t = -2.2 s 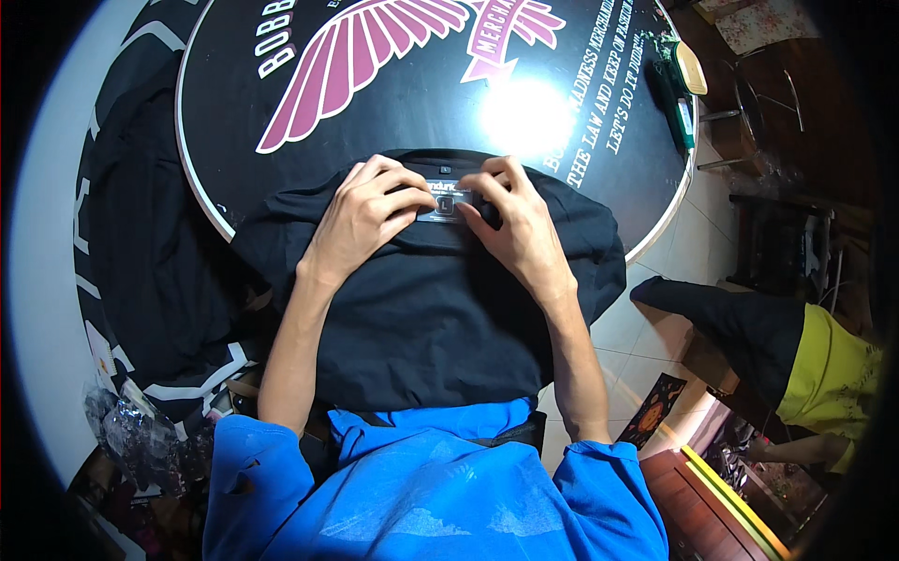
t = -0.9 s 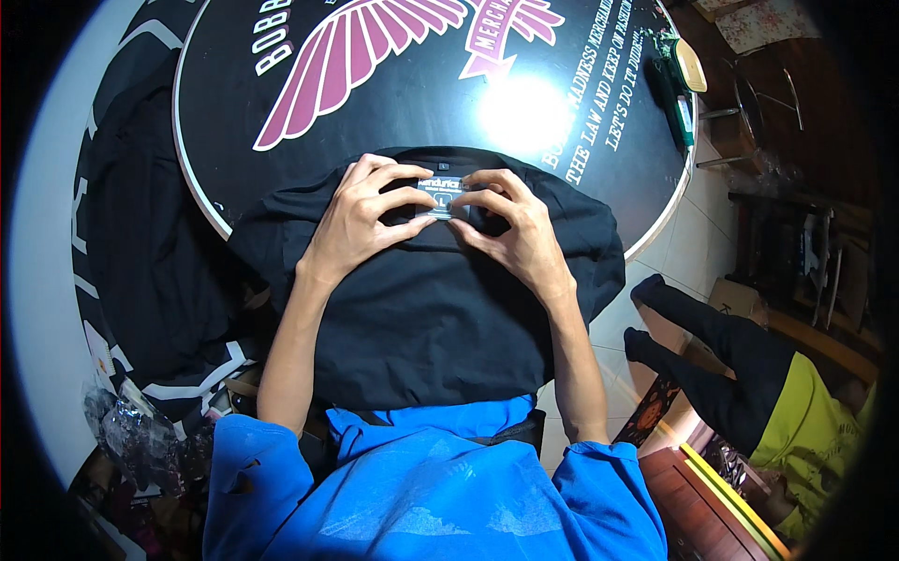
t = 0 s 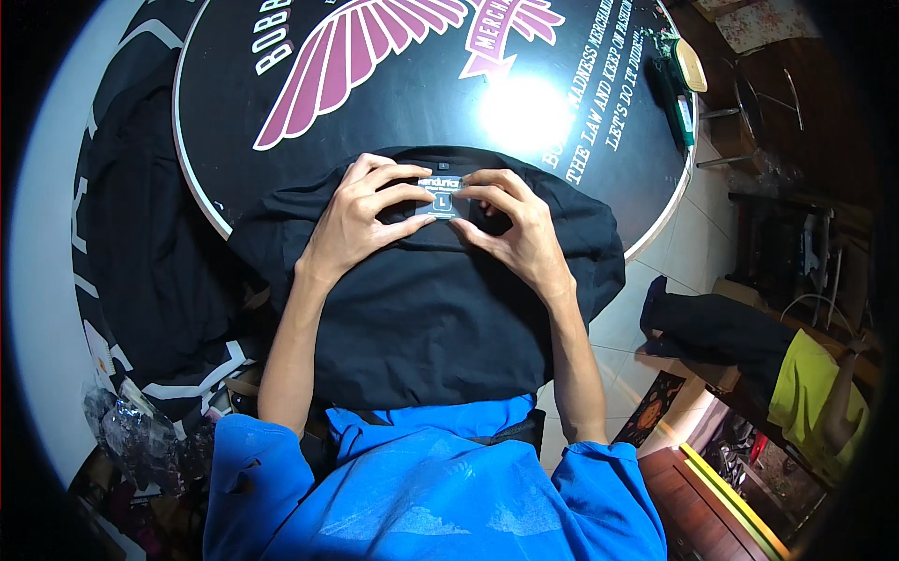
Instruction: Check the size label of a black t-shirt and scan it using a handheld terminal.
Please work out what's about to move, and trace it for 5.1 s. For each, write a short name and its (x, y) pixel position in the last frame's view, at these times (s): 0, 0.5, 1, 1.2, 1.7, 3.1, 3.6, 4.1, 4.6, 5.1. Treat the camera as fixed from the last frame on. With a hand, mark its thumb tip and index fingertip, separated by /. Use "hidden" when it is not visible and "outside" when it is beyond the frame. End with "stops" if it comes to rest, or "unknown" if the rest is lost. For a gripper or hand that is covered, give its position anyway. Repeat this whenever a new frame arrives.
left hand: (426, 221)/(426, 196) (426, 220)/(426, 193) (419, 209)/(421, 185) (416, 216)/(422, 199) (427, 223)/(429, 200) (426, 222)/(432, 204) (425, 222)/(431, 204) (427, 220)/(429, 198) (414, 208)/(416, 186) (410, 212)/(416, 194)
right hand: (457, 225)/(458, 194) (456, 225)/(457, 194) (458, 218)/(462, 194) (459, 227)/(456, 202) (459, 219)/(459, 199) (467, 193)/(468, 176) (466, 194)/(469, 178) (460, 215)/(463, 192) (459, 218)/(460, 194) (461, 225)/(463, 197)

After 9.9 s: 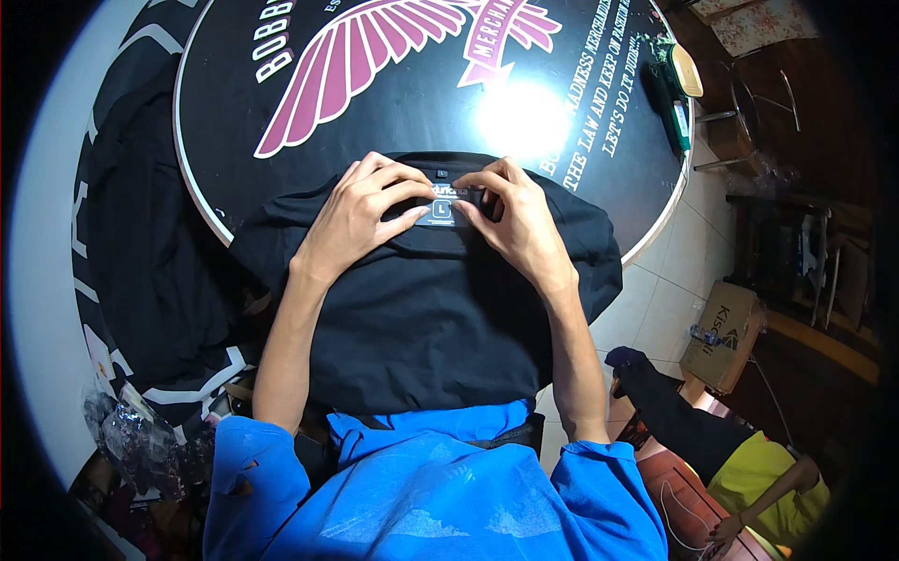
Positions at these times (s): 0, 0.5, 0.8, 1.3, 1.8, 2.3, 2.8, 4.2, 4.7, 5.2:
left hand: (419, 217)/(426, 192) (416, 225)/(427, 200) (416, 230)/(436, 205) (408, 238)/(442, 210) (422, 239)/(440, 217) (427, 239)/(436, 218) (425, 239)/(436, 220) (428, 238)/(433, 216) (420, 230)/(419, 205) (413, 225)/(415, 202)
right hand: (458, 209)/(460, 185) (461, 214)/(468, 191) (462, 216)/(469, 196) (462, 222)/(468, 199) (471, 246)/(475, 230) (467, 246)/(475, 236) (469, 246)/(479, 241) (457, 236)/(459, 195) (456, 234)/(453, 205) (460, 231)/(455, 202)

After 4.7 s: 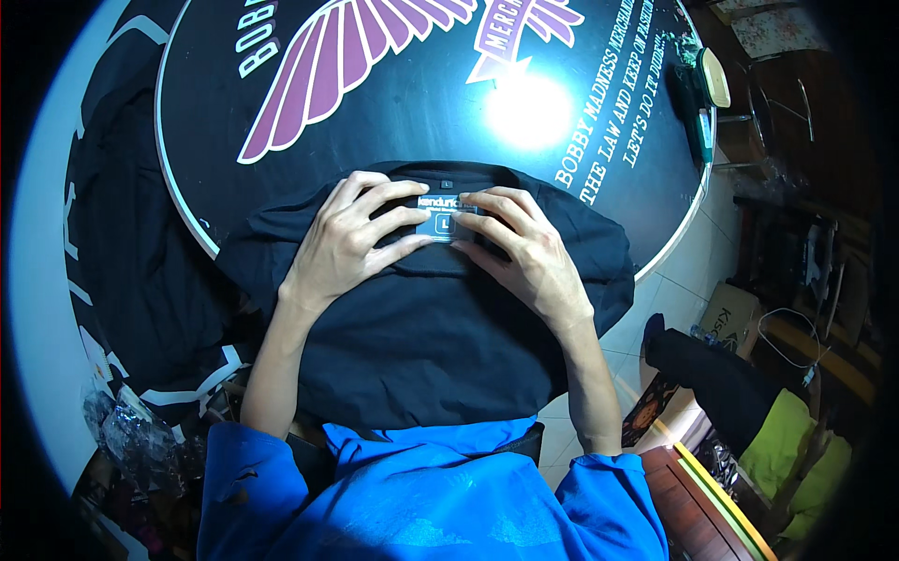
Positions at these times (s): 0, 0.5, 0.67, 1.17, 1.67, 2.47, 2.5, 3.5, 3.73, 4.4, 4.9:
teal handheld mini iron: (698, 101) (698, 101) (698, 101) (698, 101) (698, 101) (698, 101) (698, 101) (696, 86) (694, 81) (667, 139) (587, 188)
left hand: (422, 242)/(421, 214) (415, 235)/(417, 210) (415, 234)/(418, 211) (417, 233)/(419, 212) (421, 237)/(425, 219) (414, 246)/(407, 226) (416, 253)/(407, 232) (408, 271)/(411, 254) (410, 273)/(414, 255) stops
right hand: (461, 248)/(459, 216) (465, 243)/(461, 212) (465, 243)/(462, 211) (469, 223)/(471, 202) (464, 243)/(462, 217) (463, 227)/(468, 208) (464, 227)/(468, 208) (681, 112)/(705, 109) (689, 111)/(703, 110) (683, 209)/(692, 148) (622, 264)/(633, 189)

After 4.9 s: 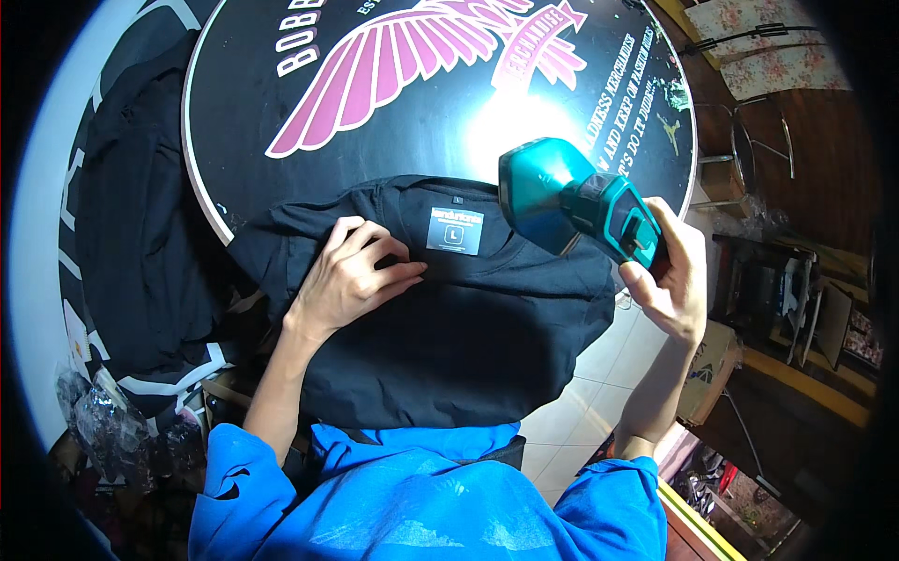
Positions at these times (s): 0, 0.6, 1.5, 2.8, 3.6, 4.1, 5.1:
teal handheld mini iron: (580, 206) (500, 225) (474, 232) (478, 230) (481, 224) (478, 228) (477, 236)
left hand: (411, 284)/(421, 266) (407, 287)/(420, 267) (408, 287)/(417, 268) (441, 206)/(420, 217) (491, 143)/(479, 169) (481, 140)/(478, 163) (482, 158)/(480, 171)
right hand: (606, 271)/(616, 211) (520, 268)/(529, 216) (495, 271)/(505, 225) (484, 268)/(502, 226) (481, 262)/(506, 235) (474, 269)/(501, 240) (478, 274)/(499, 238)

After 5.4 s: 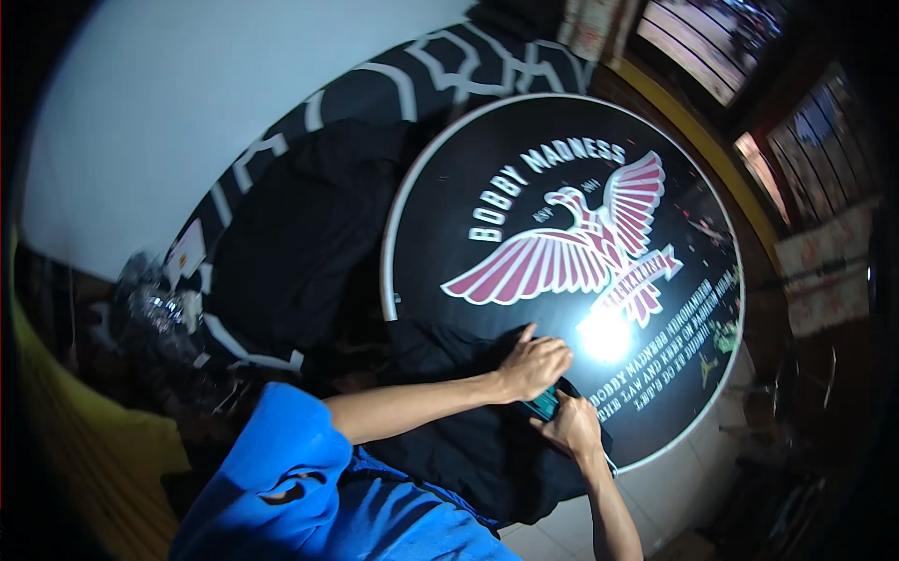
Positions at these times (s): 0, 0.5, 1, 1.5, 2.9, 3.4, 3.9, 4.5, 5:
teal handheld mini iron: (544, 398) (552, 391) (541, 396) (535, 393) (523, 381) (526, 381) (523, 379) (541, 395) (554, 390)
left hand: (566, 362)/(561, 360) (573, 363)/(573, 355) (565, 360)/(562, 359) (564, 355)/(556, 362) (559, 343)/(547, 356) (555, 341)/(543, 354) (555, 341)/(543, 354) (566, 358)/(553, 363) (574, 360)/(567, 361)
right hand: (531, 421)/(555, 403) (542, 417)/(567, 388) (529, 418)/(555, 401) (527, 417)/(550, 398) (513, 409)/(537, 396) unknown

